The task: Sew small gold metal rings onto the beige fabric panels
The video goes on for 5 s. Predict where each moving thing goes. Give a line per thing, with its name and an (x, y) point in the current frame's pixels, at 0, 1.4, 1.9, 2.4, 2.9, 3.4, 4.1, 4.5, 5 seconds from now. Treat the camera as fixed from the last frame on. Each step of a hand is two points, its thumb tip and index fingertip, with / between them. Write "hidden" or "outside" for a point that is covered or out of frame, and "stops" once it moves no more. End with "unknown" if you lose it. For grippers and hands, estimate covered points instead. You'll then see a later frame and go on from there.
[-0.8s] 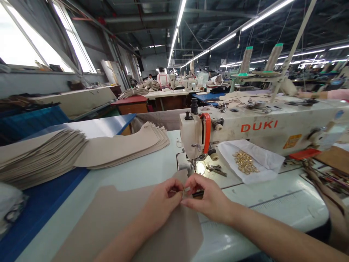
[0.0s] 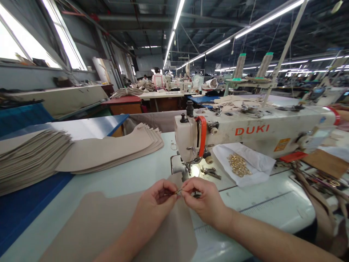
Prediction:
beige fabric panel: (123, 227) (123, 227) (120, 230) (123, 230) (123, 232) (124, 235) (121, 234) (123, 232) (122, 231)
black thread snips: (197, 195) (199, 194) (198, 193) (189, 197) (192, 196) (194, 197) hidden hidden hidden
left hand: (179, 195)/(176, 194) (179, 195)/(180, 199) (174, 189)/(176, 177) (175, 202)/(179, 188) (181, 190)/(184, 197) (181, 192)/(184, 198) (182, 190)/(184, 196) stops
right hand: (185, 194)/(185, 199) (184, 196)/(182, 200) (189, 197)/(189, 199) (184, 192)/(185, 196) (185, 190)/(187, 194) (200, 218)/(198, 217) (188, 220)/(191, 220) stops

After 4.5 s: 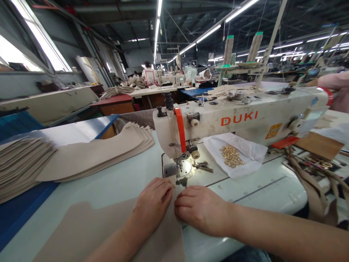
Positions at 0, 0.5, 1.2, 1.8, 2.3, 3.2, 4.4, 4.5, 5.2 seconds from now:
beige fabric panel: (113, 237) (114, 234) (110, 241) (107, 241) (122, 225) (131, 204) (128, 207) (129, 206) (128, 213)
left hand: (171, 187)/(174, 192) (172, 187)/(175, 192) (170, 189)/(176, 191) (169, 190)/(176, 191) (176, 181)/(181, 181) (179, 170)/(182, 170) (178, 172)/(182, 171) (178, 172)/(182, 170) (176, 176)/(181, 170)
right hand: (177, 218)/(181, 218) (178, 218)/(183, 219) (178, 207)/(178, 205) (177, 204)/(176, 203) (183, 193)/(184, 191) (185, 181)/(184, 181) (185, 182)/(184, 180) (185, 182)/(184, 180) (185, 189)/(184, 187)

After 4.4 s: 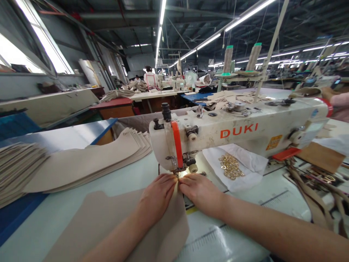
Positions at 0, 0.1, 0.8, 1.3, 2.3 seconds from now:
right hand: (182, 195)/(182, 193) (182, 195)/(182, 193) (182, 204)/(181, 201) (181, 203)/(183, 201) (182, 200)/(181, 198)

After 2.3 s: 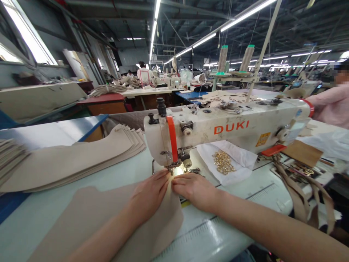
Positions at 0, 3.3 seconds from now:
beige fabric panel: (113, 220) outside
left hand: (168, 182)/(173, 177) outside/(15, 232)
right hand: (176, 196)/(175, 194) (159, 240)/(150, 232)

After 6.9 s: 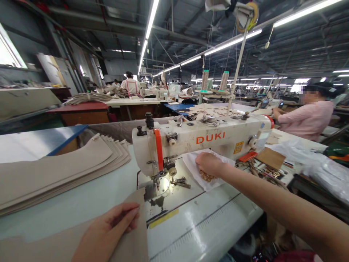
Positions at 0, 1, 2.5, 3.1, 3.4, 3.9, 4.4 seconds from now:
small gold metal ring: hidden (159, 216) (144, 216) (139, 217) (140, 217) (136, 225) (136, 223)
short beige fabric loop strip: hidden (140, 214) (141, 217) (138, 218) stops
black thread snips: hidden hidden hidden hidden hidden (153, 224) (160, 216)
left hand: (138, 210)/(140, 211) (137, 220)/(144, 217) (140, 219)/(141, 220) (139, 216)/(136, 216) (140, 217)/(141, 215) (134, 231)/(133, 231) (137, 225)/(130, 231)

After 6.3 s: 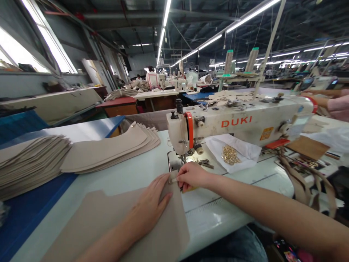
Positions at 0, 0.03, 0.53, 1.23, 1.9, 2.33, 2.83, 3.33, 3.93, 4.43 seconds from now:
beige fabric panel: (119, 226) (119, 226) (121, 224) (123, 222) (127, 211) (131, 206) (131, 205) (128, 209) (126, 214) (140, 197)
left hand: (168, 193)/(170, 177) (168, 192)/(171, 178) (174, 181)/(176, 187) (173, 181)/(175, 187) (174, 180)/(175, 186) (173, 179)/(176, 184) (174, 179)/(176, 184) (174, 180)/(176, 184) (174, 181)/(177, 184) (182, 172)/(185, 174)
right hand: (178, 182)/(178, 184) (178, 183)/(178, 184) (178, 181)/(179, 184) (185, 200)/(186, 200) (179, 207)/(182, 207) (179, 208)/(182, 207) (179, 204)/(181, 204) (178, 194)/(177, 191) (178, 193)/(177, 191) (187, 184)/(187, 183)

